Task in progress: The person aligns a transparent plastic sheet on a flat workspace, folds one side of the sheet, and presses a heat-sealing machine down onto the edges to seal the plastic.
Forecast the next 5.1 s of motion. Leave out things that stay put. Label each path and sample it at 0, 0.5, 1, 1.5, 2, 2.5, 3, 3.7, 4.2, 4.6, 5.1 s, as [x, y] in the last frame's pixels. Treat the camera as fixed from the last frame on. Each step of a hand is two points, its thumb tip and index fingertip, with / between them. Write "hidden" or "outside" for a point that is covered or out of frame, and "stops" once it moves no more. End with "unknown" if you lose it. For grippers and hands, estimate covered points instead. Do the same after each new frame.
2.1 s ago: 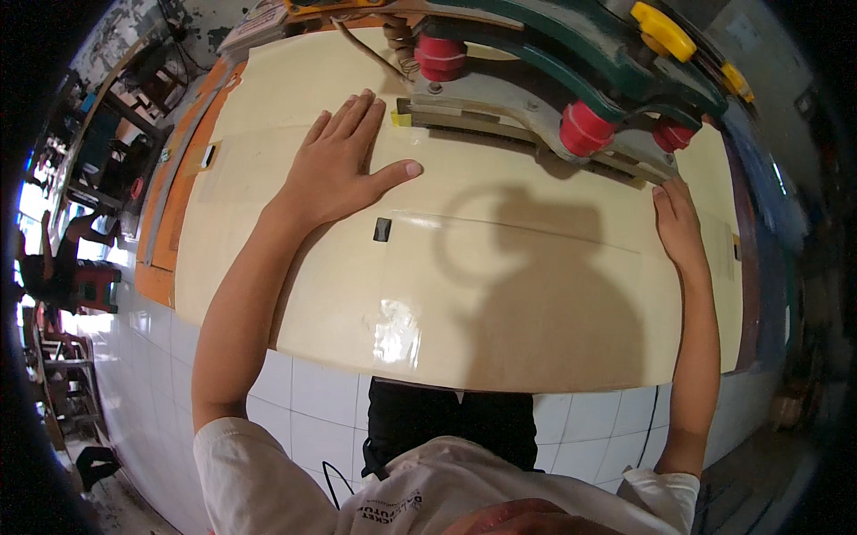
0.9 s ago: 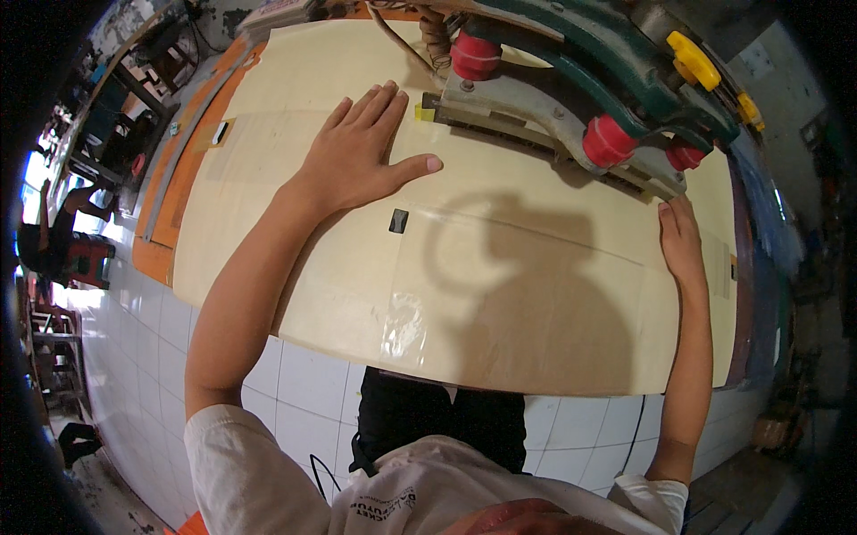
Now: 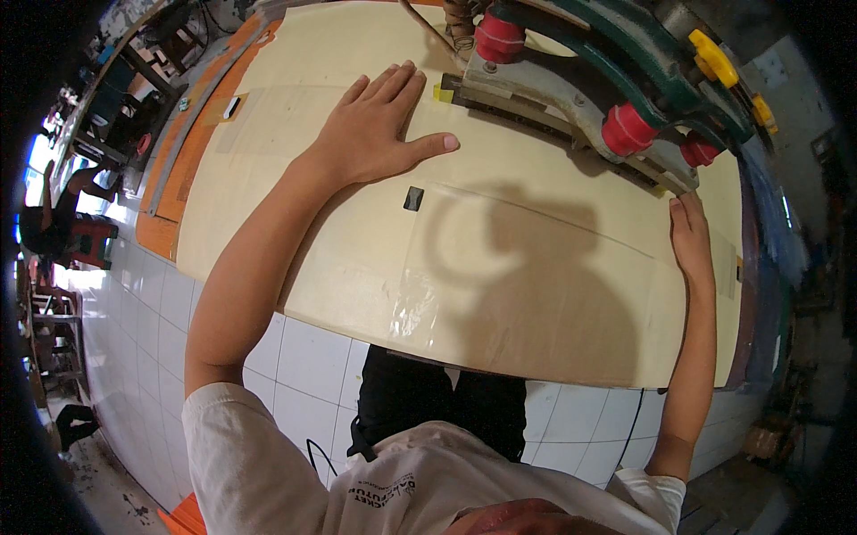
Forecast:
large transparent plastic sheet: [495, 243] [492, 243] [492, 241] [491, 239] [495, 240] [497, 241] [500, 234] [516, 242] [503, 242] [495, 243] [509, 248]
right hand: [675, 199]/[676, 184] [674, 198]/[675, 183] [674, 199]/[674, 178] [673, 198]/[676, 175] [674, 199]/[676, 182] [674, 198]/[678, 183] [728, 201]/[726, 187] [744, 206]/[731, 210] [723, 202]/[721, 197] [717, 199]/[717, 194] [697, 198]/[700, 186]

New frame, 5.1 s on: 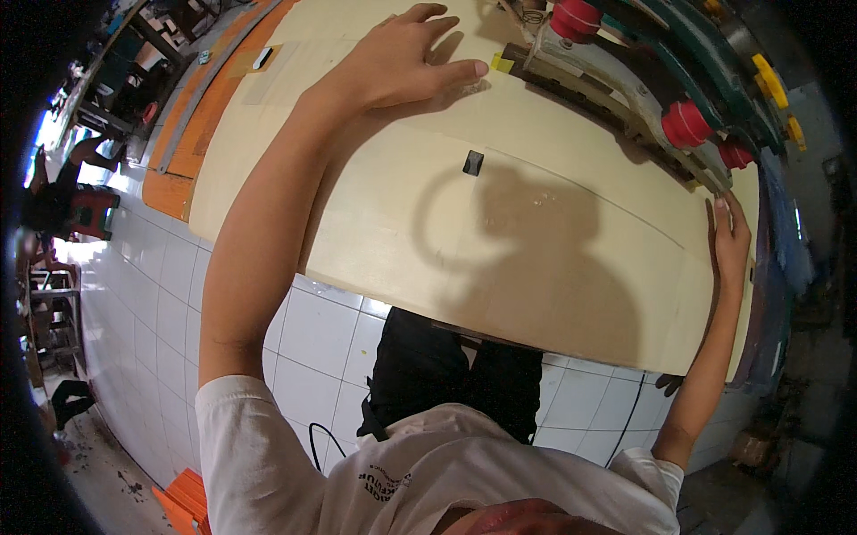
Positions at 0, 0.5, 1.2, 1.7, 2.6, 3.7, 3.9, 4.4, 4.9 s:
large transparent plastic sheet: [536, 227] [537, 229] [532, 233] [529, 233] [559, 229] [591, 246] stops
left hand: [472, 63]/[438, 18] [484, 135]/[461, 39] [479, 146]/[469, 45] [481, 143]/[466, 47] [461, 132]/[455, 35] [355, 168]/[354, 121] [346, 164]/[346, 121] [353, 166]/[345, 124] [349, 164]/[339, 123]
right hand: [720, 198]/[723, 188] [720, 200]/[722, 191] [717, 201]/[719, 191] [712, 202]/[717, 190] [764, 209]/[771, 199] [739, 383]/[754, 357] [736, 386]/[754, 360] [755, 380]/[761, 367] [764, 355]/[770, 348]

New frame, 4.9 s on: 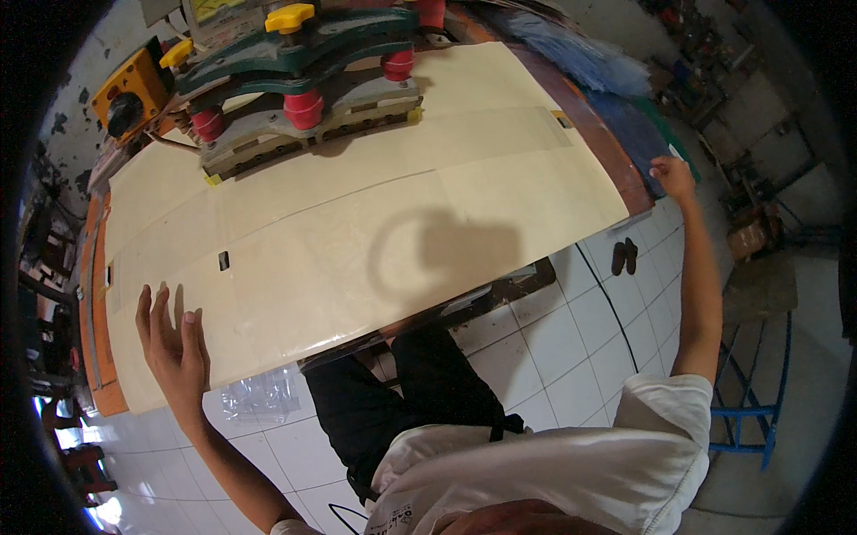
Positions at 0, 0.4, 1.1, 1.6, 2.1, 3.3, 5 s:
clear plastic sheet: hidden hidden hidden hidden [640, 145] [648, 140] [661, 130]
right hand: [657, 168]/[658, 158] [659, 203]/[660, 186] [662, 179]/[663, 181] [665, 184]/[668, 181] [664, 190]/[663, 185] [680, 113]/[680, 110] [700, 102]/[702, 107]

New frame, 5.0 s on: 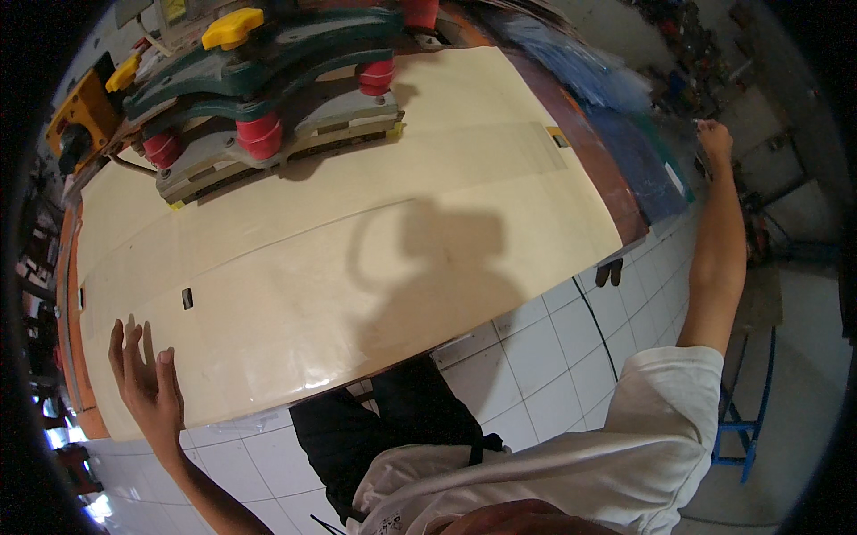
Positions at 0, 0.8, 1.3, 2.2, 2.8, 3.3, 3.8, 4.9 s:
clear plastic sheet: [656, 147] [648, 140] [625, 112] [612, 108] [481, 408] [364, 427] [335, 429] [273, 302]
left hand: [154, 352]/[137, 326] [153, 353]/[134, 328] [159, 352]/[140, 330] [139, 367]/[114, 338] [286, 445]/[238, 348] [329, 377]/[330, 354] [310, 389]/[301, 373] unknown
right hand: [699, 122]/[701, 126] [694, 98]/[689, 94] [674, 52]/[673, 51] unknown

